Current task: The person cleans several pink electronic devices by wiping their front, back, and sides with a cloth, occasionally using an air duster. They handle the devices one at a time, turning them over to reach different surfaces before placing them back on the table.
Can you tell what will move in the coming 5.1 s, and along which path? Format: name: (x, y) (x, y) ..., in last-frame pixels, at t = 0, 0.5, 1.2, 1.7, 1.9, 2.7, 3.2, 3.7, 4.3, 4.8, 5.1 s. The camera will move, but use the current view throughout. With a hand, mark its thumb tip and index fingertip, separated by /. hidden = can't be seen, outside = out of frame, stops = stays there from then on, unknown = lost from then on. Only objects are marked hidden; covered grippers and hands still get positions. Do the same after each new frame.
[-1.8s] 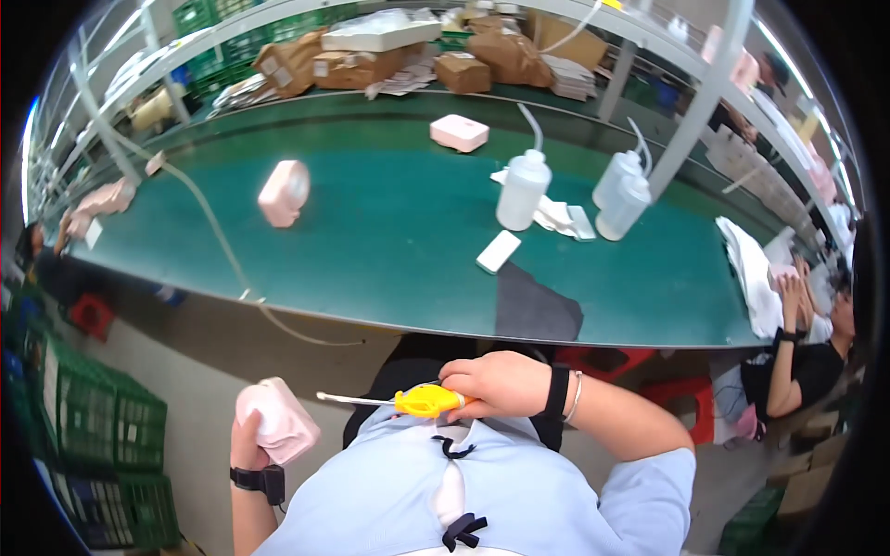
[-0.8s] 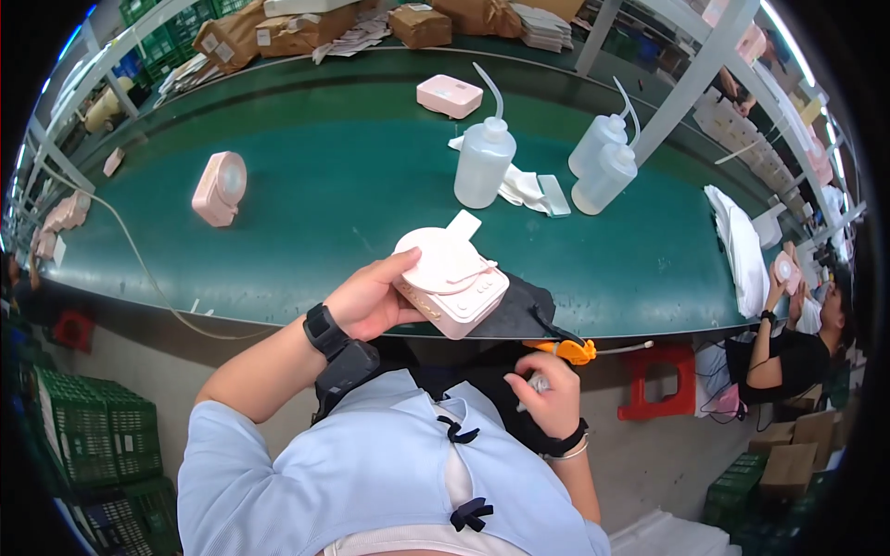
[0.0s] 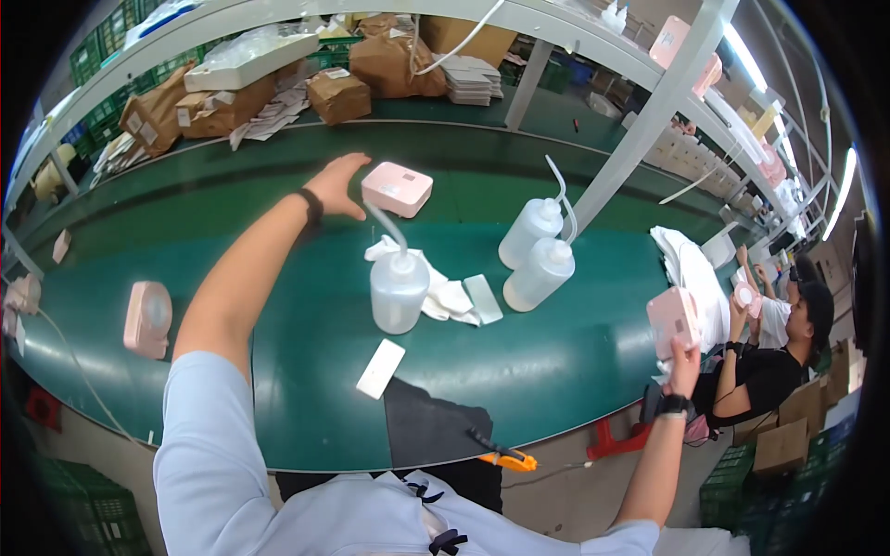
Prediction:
pink turntable-shaped device: (673, 321) (653, 301) stops
pink turntable-shaped device: (396, 189) (398, 186) (202, 453) (189, 520) (184, 521) (208, 543) (188, 548) (196, 531) (243, 504) (238, 477) (230, 484)
orange air duster gun: (515, 461) (515, 461) (528, 468) (327, 540) (317, 528) (317, 519) (336, 548) (445, 503) (517, 449) (506, 472) (506, 472)
left hand: (357, 213)/(367, 159) (383, 210)/(390, 170) (173, 414)/(245, 360) (200, 515)/(199, 474) (212, 526)/(172, 485) (210, 548)/(211, 506) (179, 551)/(179, 520) (168, 518)/(194, 486) (194, 455)/(261, 422) (200, 416)/(264, 394) (200, 418)/(266, 400)
right hand: (675, 338)/(682, 329) (645, 355)/(649, 348) (526, 450)/(516, 439) (356, 525)/(368, 501) (352, 520)/(366, 496) (351, 524)/(367, 494) outside/(376, 522) (441, 506)/(435, 489) (496, 445)/(501, 438) (413, 442)/(393, 426) (386, 373)/(374, 347)

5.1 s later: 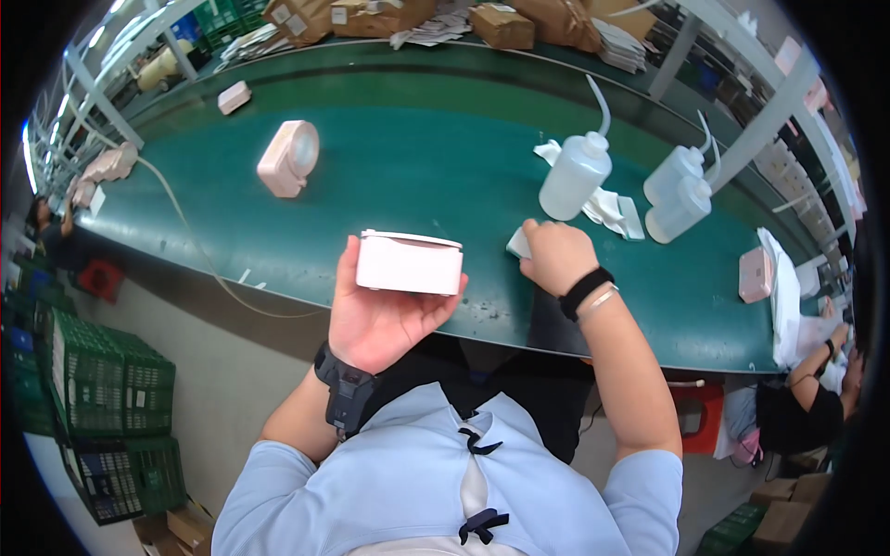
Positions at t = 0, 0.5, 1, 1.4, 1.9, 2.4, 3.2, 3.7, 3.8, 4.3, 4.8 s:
pink turntable-shaped device: (409, 263) (392, 260) (404, 270) (406, 274) (431, 288) (418, 279) (404, 272) (385, 264) (395, 266) (447, 309) (509, 288)
white rectangular buffing block: (521, 242) (475, 291) (397, 257) (425, 289) (455, 312) (425, 299) (540, 247) stops
small white wiping cloth: hidden hidden hidden hidden hidden hidden (385, 240) (496, 230) (423, 270) (510, 362) (532, 382)
left hand: (347, 232)/(431, 232) (334, 232)/(410, 227) (364, 256)/(420, 244) (368, 253)/(419, 250) (389, 257)/(440, 259) (370, 247)/(432, 251) (345, 261)/(408, 251) (332, 233)/(411, 226) (340, 243)/(417, 232) (436, 322)/(448, 278) (408, 301)/(384, 241)
right hand: (535, 255)/(528, 229) (496, 311)/(469, 283) (423, 303)/(387, 259) (462, 333)/(425, 292) (463, 348)/(429, 312) (456, 345)/(413, 315) (390, 322)/(373, 295) (483, 311)/(473, 283) (416, 342)/(388, 326) (498, 330)/(480, 299) (554, 325)/(526, 319)

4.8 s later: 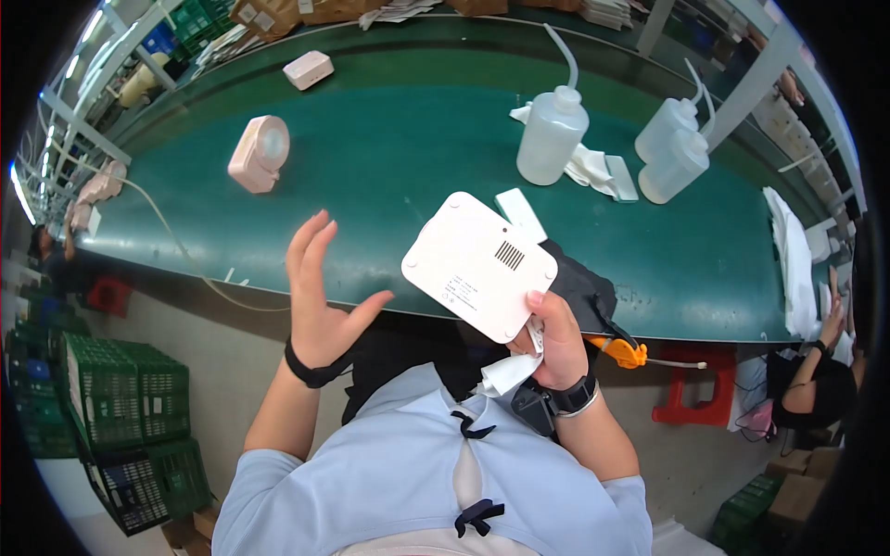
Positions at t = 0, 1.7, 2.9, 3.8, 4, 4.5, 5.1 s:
pink turntable-shaped device: (478, 267) (761, 246) stops
pink turntable-shaped device: (307, 69) (345, 60) (242, 309) (253, 427) (258, 418) (262, 384) (300, 362)
orange air duster gun: (626, 353) (626, 353) (572, 383) (393, 369) (410, 380) (455, 391) (522, 361)
left hand: (378, 287)/(340, 229) (378, 60)/(322, 65) (292, 337)/(223, 279) (280, 439)/(262, 388) (251, 434)/(279, 403) (242, 408)/(277, 362) (262, 378)/(318, 333)
right hand: (536, 303)/(506, 298) (599, 390)/(626, 369) (536, 382)/(542, 342) (413, 384)/(418, 361) (430, 394)/(435, 371) (466, 409)/(479, 389) (507, 388)/(510, 365)

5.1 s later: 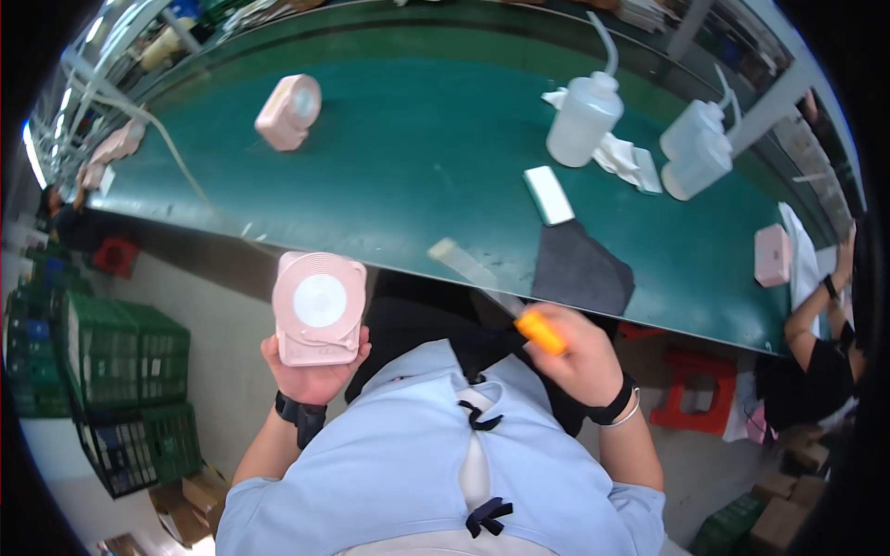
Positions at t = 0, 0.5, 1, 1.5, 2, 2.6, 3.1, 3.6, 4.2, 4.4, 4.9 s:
pink turntable-shaped device: (320, 309) (433, 289) (405, 271) (374, 274) (374, 276) (379, 278) (388, 288) (400, 268) (413, 275) (412, 277) (418, 285)
orange air duster gun: (541, 331) (664, 337) (655, 323) stops
small white wiping cloth: hidden hidden hidden (520, 207) (495, 207) (495, 207) (495, 207) (489, 205) (439, 233) (448, 250) (459, 232)
translucent squeeze bottle: (584, 121) (584, 121) (584, 121) (584, 121) (592, 125) (586, 287) (594, 135) (569, 115) stops
left hand: (272, 332)/(333, 291) (377, 331)/(484, 266) (362, 281)/(445, 237) (330, 288)/(411, 241) (325, 282)/(414, 243) (339, 286)/(397, 248) (344, 300)/(397, 255) (368, 278)/(403, 236) (392, 286)/(413, 231) (388, 288)/(408, 233) (400, 309)/(405, 238)
right hand: (522, 360)/(527, 337) (643, 324)/(647, 327) (576, 287)/(598, 269) (503, 181)/(518, 171) (573, 130)/(604, 108) (573, 331)/(615, 281) (579, 145)/(604, 115) (511, 211)/(531, 210) (457, 268)/(453, 247) (462, 290)/(456, 267) (473, 296)/(465, 259)

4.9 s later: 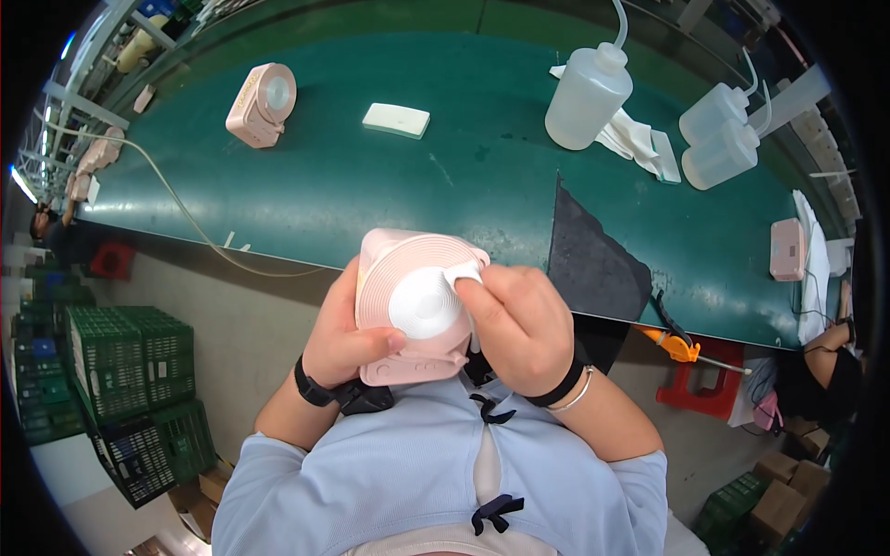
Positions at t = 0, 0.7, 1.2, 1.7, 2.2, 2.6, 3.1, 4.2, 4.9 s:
pink turntable-shaped device: (417, 306) (441, 231) (472, 227) (468, 211) (458, 214) (387, 229) (360, 247) (378, 242) (419, 251)
small white wiping cloth: (463, 278) (523, 290) (525, 256) (538, 244) (486, 309) (500, 270) (465, 281) (532, 228) (449, 189)
left hand: (398, 339)/(400, 248) (417, 224)/(444, 185) (432, 191)/(470, 170) (451, 186)/(476, 178) (358, 225)/(455, 164) (318, 314)/(390, 129) (345, 356)/(310, 147) (320, 310)/(333, 150) (309, 233)/(423, 153)
right hand: (479, 319)/(469, 283) (538, 277)/(542, 258) (541, 238)/(534, 222) (554, 244)/(555, 215) (534, 240)/(510, 206) (513, 277)/(513, 231) (479, 315)/(453, 261) (519, 249)/(514, 194) (461, 318)/(429, 207)

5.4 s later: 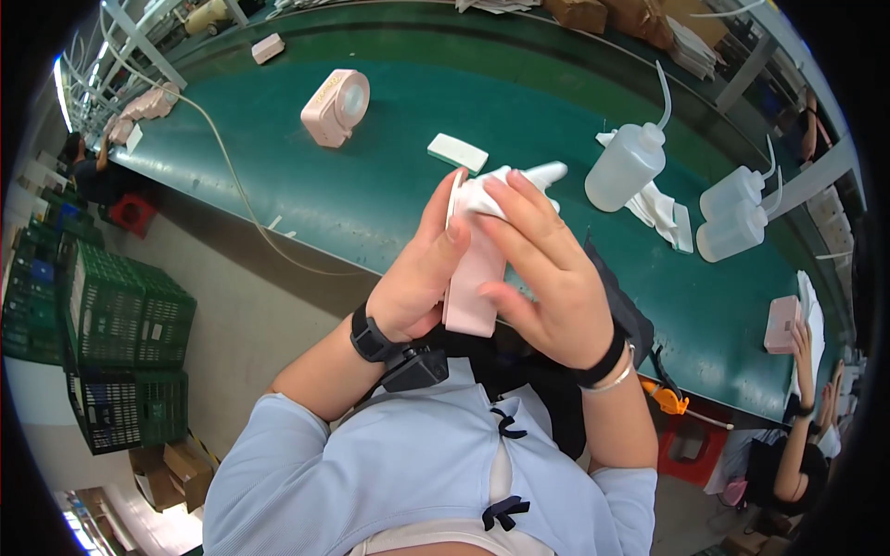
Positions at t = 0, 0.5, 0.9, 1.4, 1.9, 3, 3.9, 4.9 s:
pink turntable-shaped device: (474, 260) (474, 236) (462, 225) (433, 261) (285, 322) (275, 362) (450, 296) (783, 361)
orange air duster gun: (670, 400) (670, 400) (670, 400) (661, 395) (459, 400) (408, 387) (649, 396) (681, 392)
small white wiping cloth: (503, 192) (505, 272) (587, 273) stops
left hand: (447, 211)/(465, 174) (432, 178)/(489, 190) (403, 171)/(477, 177) (376, 223)/(440, 216) (294, 339)/(276, 282) (244, 352)/(258, 331) (373, 285)/(496, 245) (574, 310)/(605, 269)
right hand: (499, 269)/(497, 223) (490, 352)/(479, 338) (581, 322)/(589, 295) (655, 390)/(649, 375) (473, 407)/(482, 371) (429, 401)/(449, 386) (635, 374)/(631, 367) (768, 425)/(779, 405)

